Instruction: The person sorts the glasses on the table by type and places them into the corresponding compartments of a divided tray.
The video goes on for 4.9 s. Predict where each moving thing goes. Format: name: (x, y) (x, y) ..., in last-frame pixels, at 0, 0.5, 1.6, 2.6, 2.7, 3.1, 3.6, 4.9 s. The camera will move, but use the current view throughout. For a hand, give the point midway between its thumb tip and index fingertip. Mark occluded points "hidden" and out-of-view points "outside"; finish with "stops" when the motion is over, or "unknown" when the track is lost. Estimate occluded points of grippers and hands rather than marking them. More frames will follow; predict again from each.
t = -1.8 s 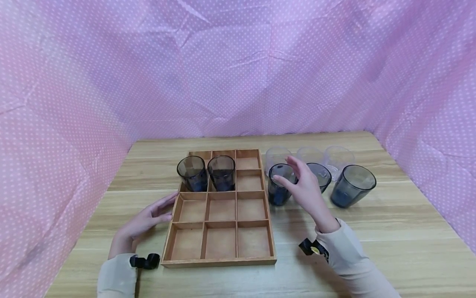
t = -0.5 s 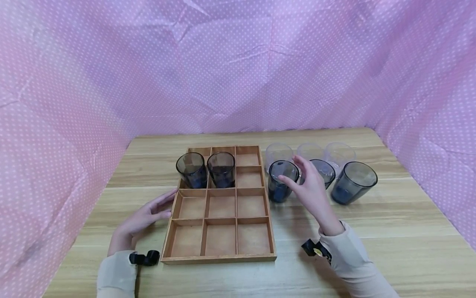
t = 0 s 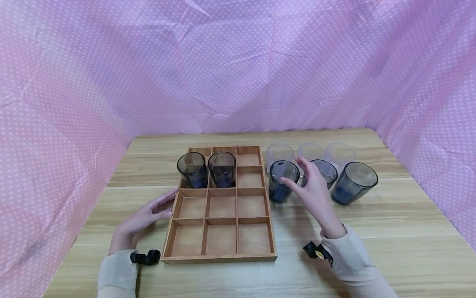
dark gray glass: (283, 180) (283, 180) (282, 180) (280, 182) (281, 180) (280, 172) (273, 166) (255, 166)

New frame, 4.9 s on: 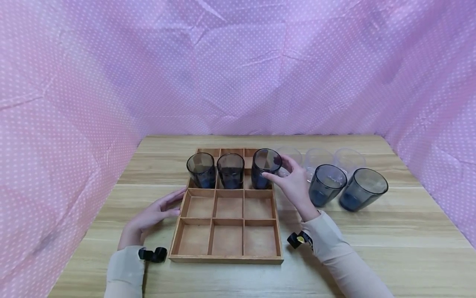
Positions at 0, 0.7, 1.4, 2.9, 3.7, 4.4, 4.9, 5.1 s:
right hand: (269, 165) (267, 168) (264, 167) (296, 164) (318, 166) (328, 170) (333, 171) (334, 172)

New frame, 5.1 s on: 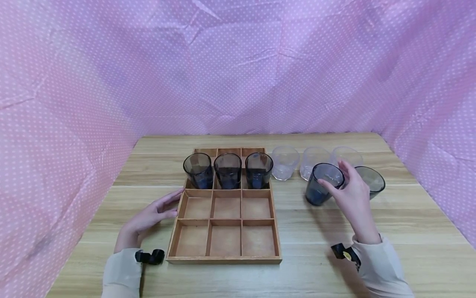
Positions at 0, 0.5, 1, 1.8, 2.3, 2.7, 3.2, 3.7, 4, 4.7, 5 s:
dark gray glass: (324, 184) (324, 184) (324, 185) (324, 185) (321, 184) (312, 185) (303, 187) (287, 187) (280, 187) (257, 190) (246, 190)
right hand: (331, 171) (333, 174) (333, 178) (332, 181) (329, 180) (319, 181) (310, 181) (294, 182) (288, 183) (263, 184) (252, 185)

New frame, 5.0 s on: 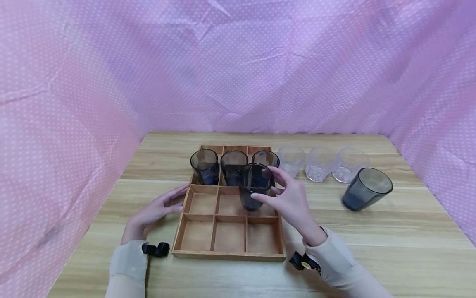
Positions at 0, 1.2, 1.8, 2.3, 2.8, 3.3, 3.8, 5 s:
dark gray glass: (255, 187) (212, 184) (198, 186) (198, 188) (200, 188) (199, 192) stops
right hand: (258, 183) (212, 179) (198, 181) (198, 182) (200, 183) (199, 187) (199, 191) (214, 191)

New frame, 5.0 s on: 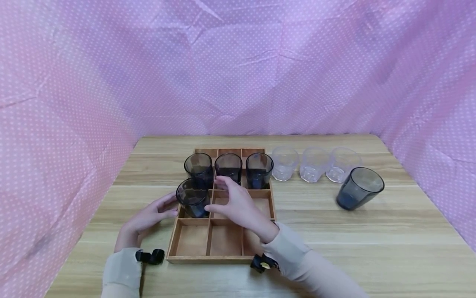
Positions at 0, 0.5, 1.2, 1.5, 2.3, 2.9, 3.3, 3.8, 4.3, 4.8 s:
dark gray glass: (359, 189) (359, 189) (359, 189) (359, 189) (359, 189) (359, 189) (360, 186) (360, 187) (347, 186) (325, 188)
right hand: (207, 192) (226, 189) (270, 181) (287, 179) (322, 172) (360, 171) (370, 177) (368, 182) (352, 182) (327, 180)

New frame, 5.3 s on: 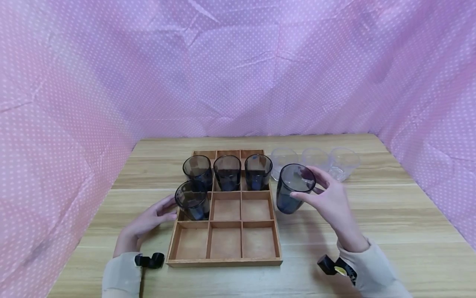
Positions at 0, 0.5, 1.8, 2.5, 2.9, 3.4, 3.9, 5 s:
dark gray glass: (294, 188) (272, 188) (229, 188) (228, 193) (228, 196) stops
right hand: (297, 180) (273, 181) (229, 182) (227, 187) (226, 191) (224, 193) (223, 194) (236, 190)

